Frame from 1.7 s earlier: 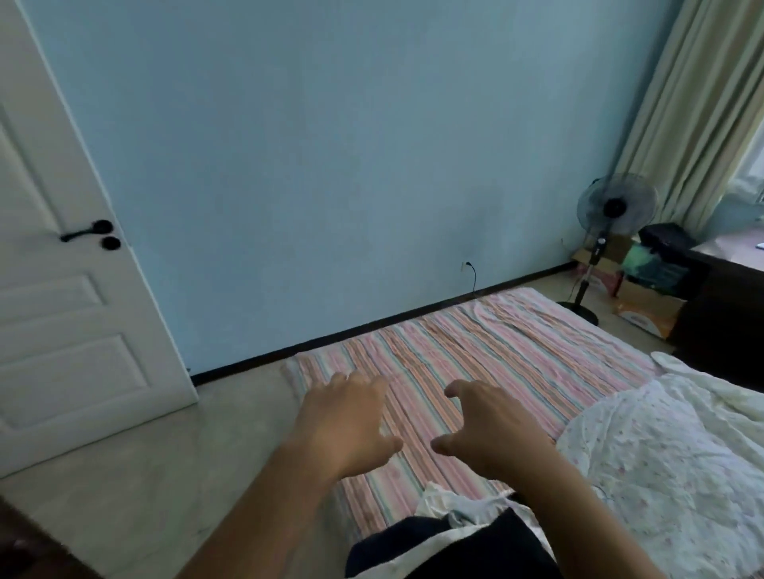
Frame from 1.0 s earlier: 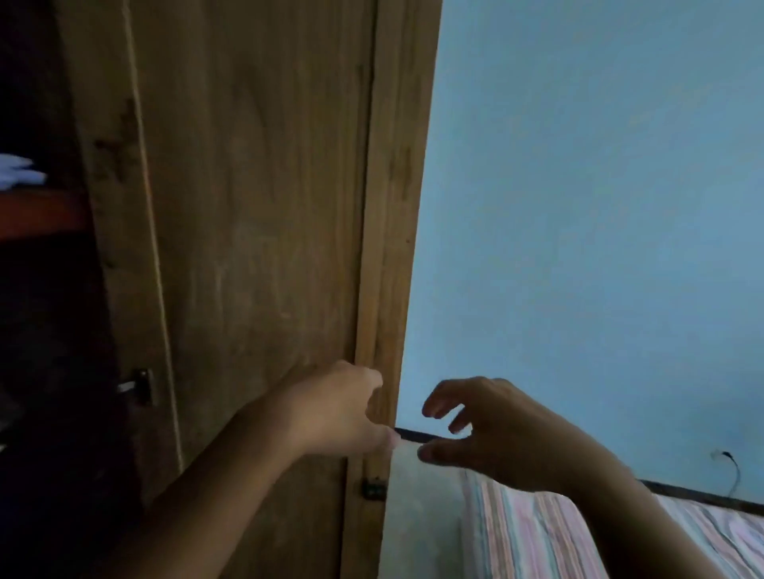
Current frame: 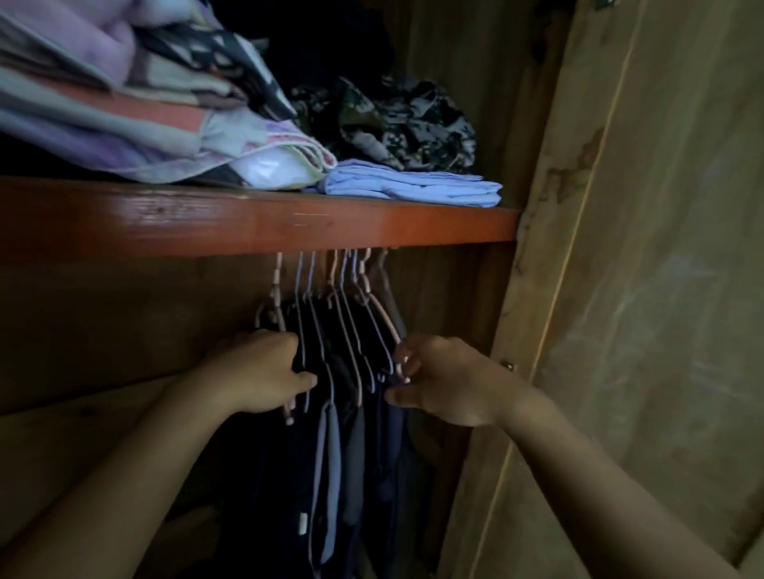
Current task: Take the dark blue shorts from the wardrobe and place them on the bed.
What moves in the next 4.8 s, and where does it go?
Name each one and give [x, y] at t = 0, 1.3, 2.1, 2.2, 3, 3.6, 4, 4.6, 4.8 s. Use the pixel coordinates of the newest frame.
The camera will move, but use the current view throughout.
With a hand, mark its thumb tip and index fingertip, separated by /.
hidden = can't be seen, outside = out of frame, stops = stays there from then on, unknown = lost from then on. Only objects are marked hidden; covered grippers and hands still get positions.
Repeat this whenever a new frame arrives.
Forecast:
dark blue shorts on pink plastic hanger: [263, 460] [239, 437] [366, 574] outside outside outside outside hidden hidden
left hand: [316, 373]/[292, 367] [216, 328]/[214, 326] [313, 422]/[324, 385] [345, 439]/[355, 432] outside outside outside unknown
right hand: [382, 392]/[390, 358] [275, 324]/[292, 341] [442, 462]/[453, 478] [490, 485]/[502, 506] outside unknown

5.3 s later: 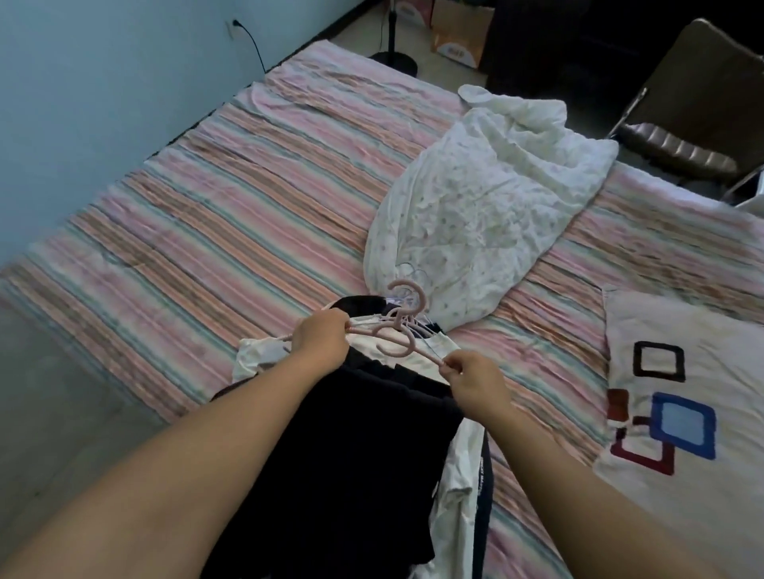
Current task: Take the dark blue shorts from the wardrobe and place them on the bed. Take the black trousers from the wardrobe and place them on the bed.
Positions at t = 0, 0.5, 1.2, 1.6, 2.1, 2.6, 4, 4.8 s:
dark blue shorts on pink plastic hanger: [340, 466] [372, 434] [376, 422] [323, 411] stops
left hand: [335, 330]/[350, 327] [365, 344]/[374, 310] [368, 336]/[374, 318] [350, 310]/[349, 294] [80, 317]/[63, 211] unknown
right hand: [441, 367]/[438, 373] [440, 358]/[441, 353] [441, 342]/[437, 343] [418, 303]/[419, 312] [107, 316]/[114, 220] unknown

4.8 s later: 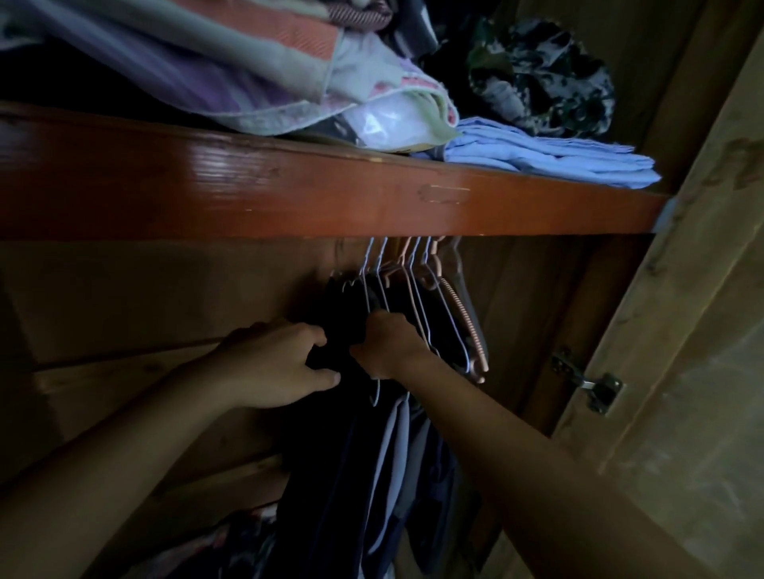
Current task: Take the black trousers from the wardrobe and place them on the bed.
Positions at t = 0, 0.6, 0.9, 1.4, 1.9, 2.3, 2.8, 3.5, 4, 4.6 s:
black trousers on wire hanger: [328, 448] [333, 438] [348, 440] outside outside hidden hidden hidden hidden hidden
left hand: [343, 373]/[330, 333] [335, 373]/[322, 326] [334, 368]/[321, 317] [393, 382]/[368, 314] [577, 464]/[586, 495] outside outside unknown
right hand: [357, 347]/[366, 336] [383, 316]/[379, 322] [409, 336]/[398, 345] [546, 440]/[555, 479] outside unknown

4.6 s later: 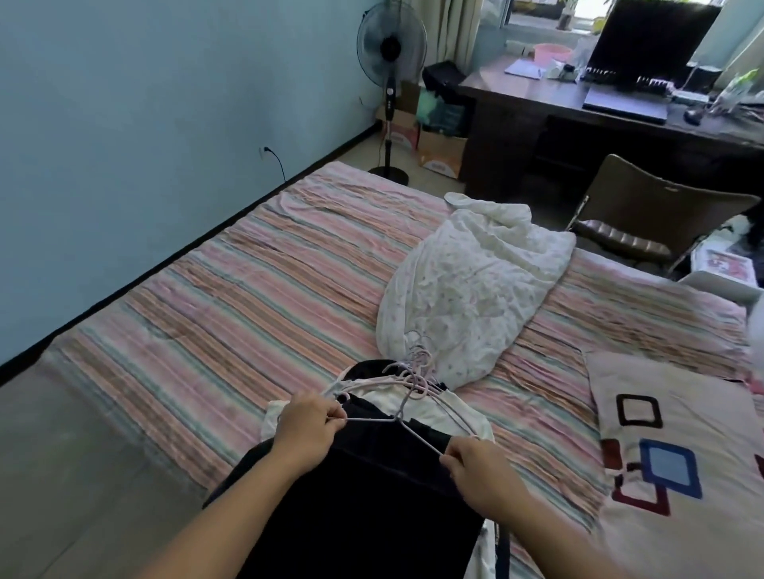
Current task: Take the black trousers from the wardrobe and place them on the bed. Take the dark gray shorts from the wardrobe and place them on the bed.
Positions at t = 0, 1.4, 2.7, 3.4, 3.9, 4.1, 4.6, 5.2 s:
black trousers on wire hanger: [370, 519] [388, 482] outside stops
left hand: [345, 418]/[349, 422] [380, 404]/[371, 384] unknown
right hand: [443, 455]/[449, 468] [441, 398]/[443, 403] unknown

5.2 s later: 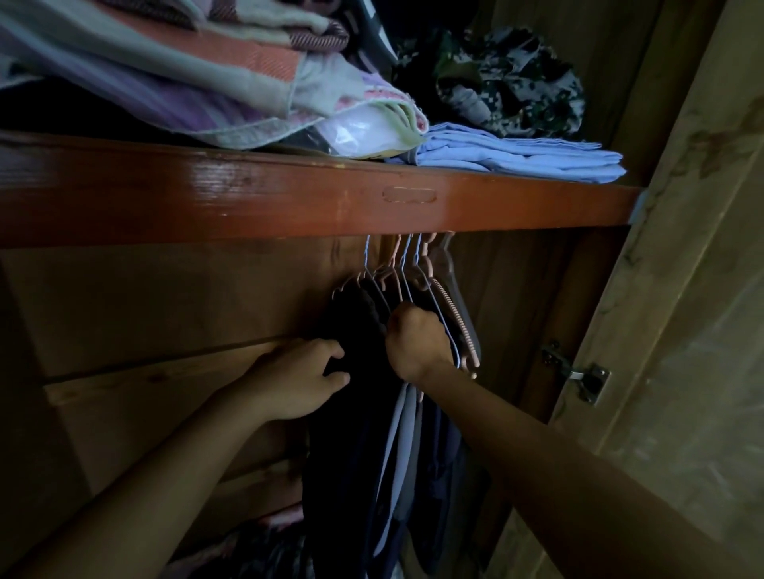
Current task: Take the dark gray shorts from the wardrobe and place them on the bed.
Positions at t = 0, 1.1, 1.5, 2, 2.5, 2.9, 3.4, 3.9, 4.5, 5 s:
dark shorts with gray side stripe on wire hanger: [364, 436] [385, 446] [445, 519] outside outside outside hidden hidden hidden hidden
left hand: [350, 368]/[346, 341] [349, 349]/[313, 290] [407, 352]/[396, 316] [540, 405]/[529, 429] outside outside unknown
right hand: [395, 326]/[397, 330] [457, 346]/[452, 359] [567, 427]/[565, 440] outside outside unknown

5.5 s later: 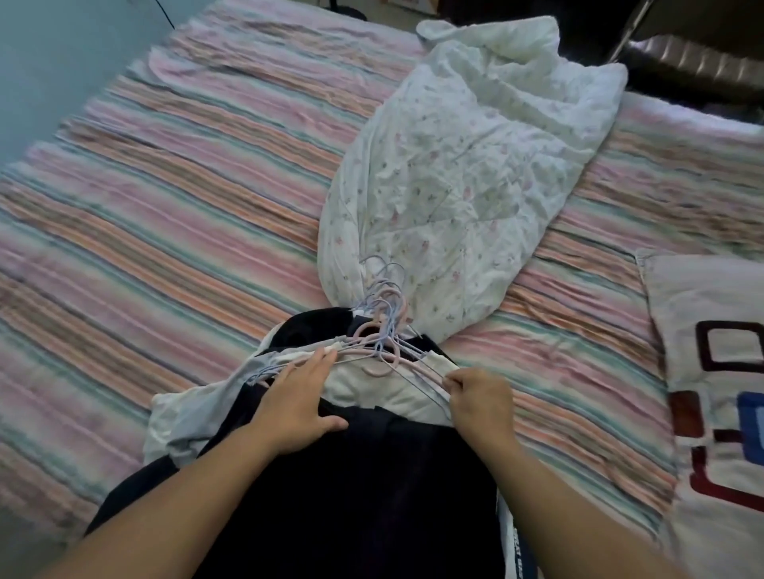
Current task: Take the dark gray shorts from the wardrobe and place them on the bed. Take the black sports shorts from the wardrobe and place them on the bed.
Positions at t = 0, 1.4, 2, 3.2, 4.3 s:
dark shorts with gray side stripe on wire hanger: [364, 501] [241, 505] [241, 505] hidden hidden
left hand: [349, 418]/[334, 341] [79, 467]/[81, 292] unknown
right hand: [452, 386]/[460, 401] [135, 418]/[206, 330] unknown

